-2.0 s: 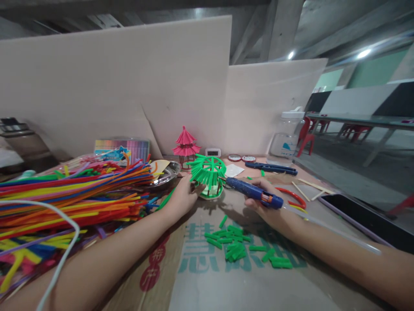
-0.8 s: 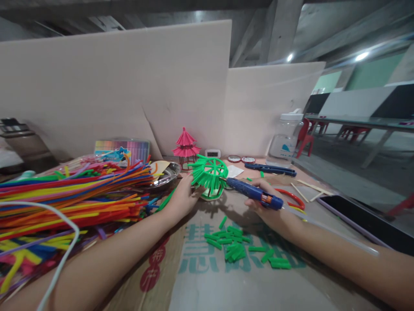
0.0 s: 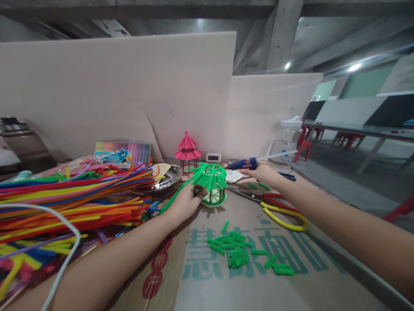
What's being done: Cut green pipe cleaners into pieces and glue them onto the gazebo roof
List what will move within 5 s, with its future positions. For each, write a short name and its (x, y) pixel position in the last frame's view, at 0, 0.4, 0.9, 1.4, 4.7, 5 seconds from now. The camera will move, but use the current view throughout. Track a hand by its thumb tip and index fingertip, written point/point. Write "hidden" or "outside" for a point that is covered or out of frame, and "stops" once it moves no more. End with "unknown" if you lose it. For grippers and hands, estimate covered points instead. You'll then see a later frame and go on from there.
left hand: (209, 191)/(211, 183) (208, 191)/(209, 184) (209, 189)/(207, 185) (209, 191)/(208, 186) (212, 199)/(212, 188) (212, 200)/(214, 187)
right hand: (241, 172)/(245, 173) (241, 174)/(245, 174) (256, 182)/(257, 184) (244, 235)/(239, 238) (230, 199)/(228, 182) (231, 197)/(229, 187)

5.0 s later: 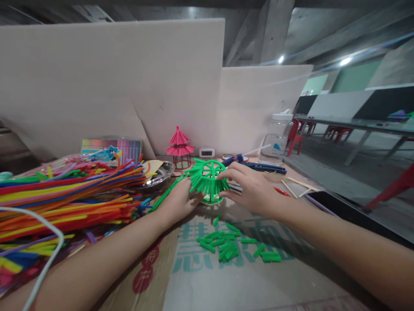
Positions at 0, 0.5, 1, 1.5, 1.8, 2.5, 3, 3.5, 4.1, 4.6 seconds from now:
right hand: (221, 191)/(219, 181) (221, 190)/(218, 182) (220, 193)/(218, 180) (221, 196)/(221, 185) (224, 199)/(218, 188) (224, 196)/(218, 188) (223, 197)/(216, 188) (222, 195)/(217, 189) stops

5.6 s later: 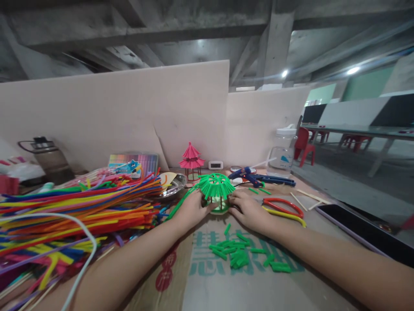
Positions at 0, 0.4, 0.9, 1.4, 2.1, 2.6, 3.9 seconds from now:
blue hot glue gun: (243, 175) (243, 175) (243, 175) (243, 175) (243, 175) (243, 174) (257, 201)
left hand: (218, 204)/(214, 195) (219, 206)/(218, 197) (215, 204)/(214, 199) (209, 200)/(210, 200) (210, 200)/(213, 193) (214, 200)/(217, 192) (206, 197)/(212, 187)
right hand: (229, 208)/(227, 208) (229, 207)/(228, 208) (229, 207)/(227, 209) (228, 209)/(230, 211) (230, 213)/(229, 219) (251, 185)/(252, 181) (253, 208)/(255, 212)

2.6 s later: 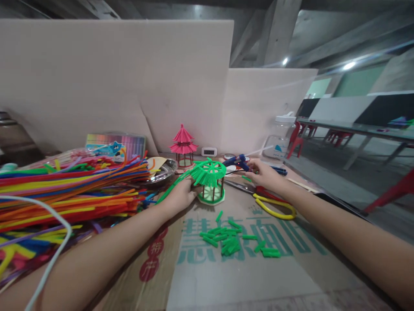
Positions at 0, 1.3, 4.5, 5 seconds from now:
blue hot glue gun: (237, 162) (255, 189) stops
left hand: (205, 187)/(208, 179) (197, 184)/(203, 174) stops
right hand: (244, 173)/(245, 169) (246, 196)/(248, 200) (246, 200)/(249, 199) (246, 198)/(251, 194)

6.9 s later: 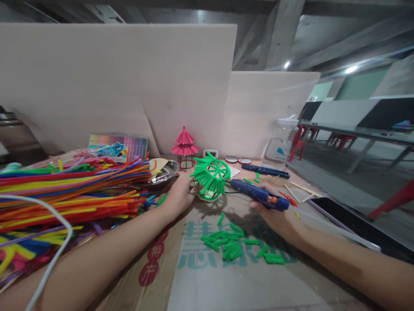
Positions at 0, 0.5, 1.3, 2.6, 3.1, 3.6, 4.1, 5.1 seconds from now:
blue hot glue gun: (259, 194) (260, 193) (236, 160) stops
short green pipe-cleaner piece: hidden hidden (247, 180) (240, 163) (230, 174) (231, 173) (240, 156) (234, 163)
left hand: (198, 187)/(204, 182) (201, 187)/(204, 179) (203, 187)/(204, 183) (203, 188)/(204, 183) (204, 190)/(205, 185) (205, 190)/(208, 178) (194, 186)/(188, 192) (227, 194)/(226, 164)
right hand: (248, 200)/(252, 198) (251, 198)/(254, 199) (234, 167)/(238, 169) (242, 166)/(240, 165) (235, 177)/(241, 187) (235, 179)/(240, 187) (249, 164)/(252, 179) (244, 168)/(248, 184)

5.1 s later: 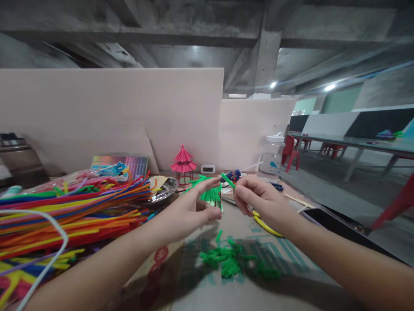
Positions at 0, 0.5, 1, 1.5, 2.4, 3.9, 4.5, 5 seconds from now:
short green pipe-cleaner piece: (228, 181) (225, 190) (232, 174) (220, 202) (226, 195) (225, 198) stops
left hand: (222, 210)/(222, 182) (228, 203)/(229, 207) (193, 266)/(204, 262) (216, 196)/(213, 206) (214, 186)/(207, 205) (221, 241)/(228, 244) (223, 223)/(223, 230) unknown
right hand: (235, 187)/(240, 200) (229, 195)/(235, 210) (236, 180)/(240, 191) (227, 209)/(234, 221) (228, 201)/(231, 208) (226, 203)/(229, 210) stops

